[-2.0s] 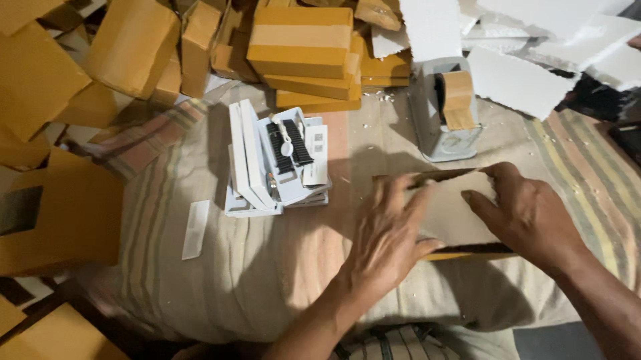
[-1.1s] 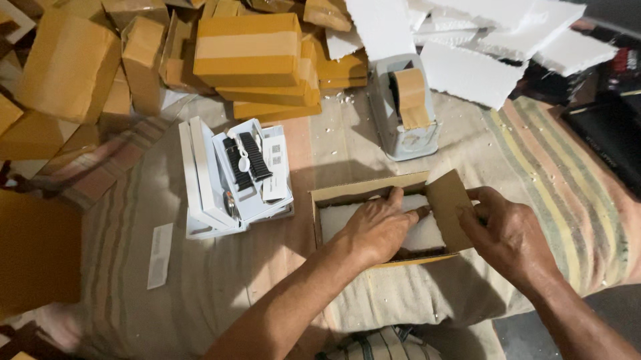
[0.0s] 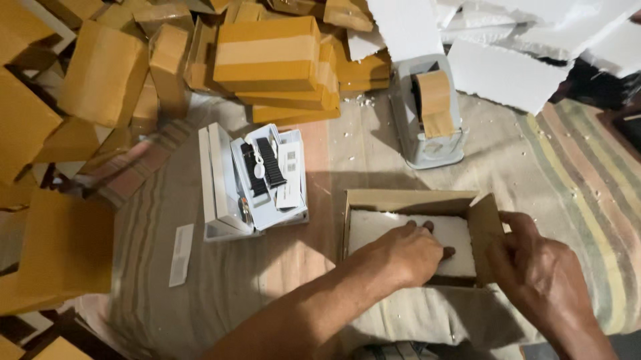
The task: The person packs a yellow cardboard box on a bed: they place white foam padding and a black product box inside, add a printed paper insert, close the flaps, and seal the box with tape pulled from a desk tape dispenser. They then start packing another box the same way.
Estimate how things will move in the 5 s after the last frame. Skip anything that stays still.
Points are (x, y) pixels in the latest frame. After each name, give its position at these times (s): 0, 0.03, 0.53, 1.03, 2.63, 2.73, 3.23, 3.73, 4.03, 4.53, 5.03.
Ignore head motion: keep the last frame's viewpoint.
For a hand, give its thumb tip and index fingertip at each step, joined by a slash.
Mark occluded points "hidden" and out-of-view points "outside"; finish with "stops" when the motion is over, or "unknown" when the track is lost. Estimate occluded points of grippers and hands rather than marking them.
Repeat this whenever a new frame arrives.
yellow cardboard box: (419, 240) (419, 238) (411, 226) (413, 224) (406, 234) (407, 243) (393, 232) (397, 224) (399, 222) (391, 229) (397, 232)
white foam padding sheet: (411, 242) (410, 242) (415, 228) (414, 229) (362, 260) (362, 260) hidden hidden hidden hidden hidden
black ULTRA product box: (595, 88) (595, 88) (595, 88) (595, 88) (521, 214) (504, 218) (385, 239) (405, 235) (407, 228) (397, 235) (403, 236)
left hand: (429, 258)/(436, 260) (428, 259)/(433, 261) (414, 242)/(417, 247) (435, 253)/(422, 231) (384, 287)/(387, 281) (381, 293)/(381, 293) (398, 273)/(382, 229) (406, 253)/(424, 199) (396, 226)/(411, 199) (402, 237)/(403, 235) (399, 232)/(418, 227)
right hand: (491, 245)/(503, 218) (489, 245)/(501, 219) (489, 210)/(494, 192) (600, 114)/(617, 107) (564, 157)/(567, 153) (538, 162)/(541, 156) (415, 200)/(416, 173) (463, 205)/(471, 156) (471, 214)/(481, 214) (462, 220)/(475, 226) (491, 210)/(475, 207)

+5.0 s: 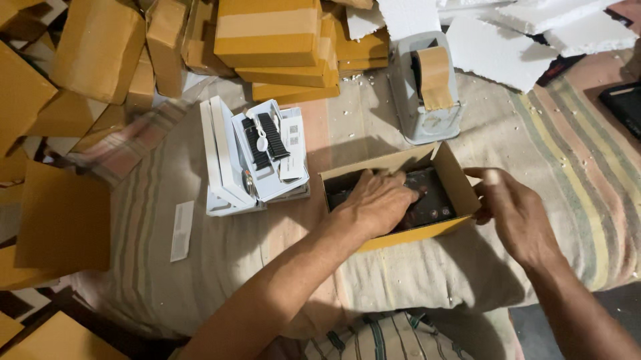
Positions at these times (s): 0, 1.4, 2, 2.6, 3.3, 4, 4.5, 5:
yellow cardboard box: (399, 200) (388, 204) (399, 207) (397, 213) (416, 217) (444, 199) stops
black ULTRA product box: (406, 202) (369, 199) (369, 199) hidden hidden hidden hidden hidden
left hand: (400, 201)/(417, 197) (360, 246)/(333, 215) (373, 221)/(343, 180) (393, 241)/(366, 190) (414, 179)/(410, 173) (437, 162)/(398, 136) (444, 162)/(434, 135) (448, 155)/(442, 129)
right hand: (488, 174)/(472, 175) (444, 229)/(439, 218) (434, 206)/(461, 162) (396, 185)/(409, 179) (428, 241)/(461, 216) (473, 151)/(489, 137) (448, 97)/(449, 109) (452, 90)/(462, 99)

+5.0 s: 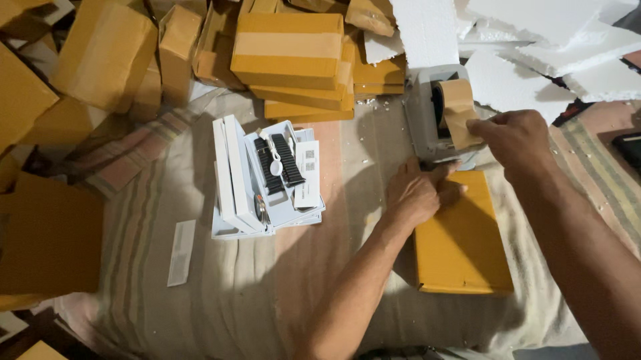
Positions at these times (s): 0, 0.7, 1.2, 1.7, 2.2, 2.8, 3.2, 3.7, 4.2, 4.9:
yellow cardboard box: (461, 234) (470, 234) (474, 239) (476, 242) (477, 243) (473, 233) (488, 201) (498, 214) (494, 208) (489, 263)
brown packing tape: (459, 112) (459, 126) (458, 133) (459, 136) (460, 136) (462, 127) (474, 114) (486, 134) (484, 132) (494, 170)
left hand: (464, 189)/(457, 163) (453, 202)/(422, 195) (458, 203)/(437, 199) (461, 205)/(430, 197) (465, 205)/(439, 197) (468, 173)/(460, 175) (496, 203)/(466, 167) (516, 231)/(466, 189) (517, 228)/(459, 190) (478, 263)/(455, 244)
right hand: (472, 126)/(480, 135) (481, 170)/(492, 163) (478, 179)/(497, 175) (475, 182)/(493, 182) (469, 191)/(518, 191) (470, 184)/(472, 177) (491, 199)/(514, 164) (508, 210)/(531, 182) (526, 195)/(523, 184) (549, 264)/(533, 252)

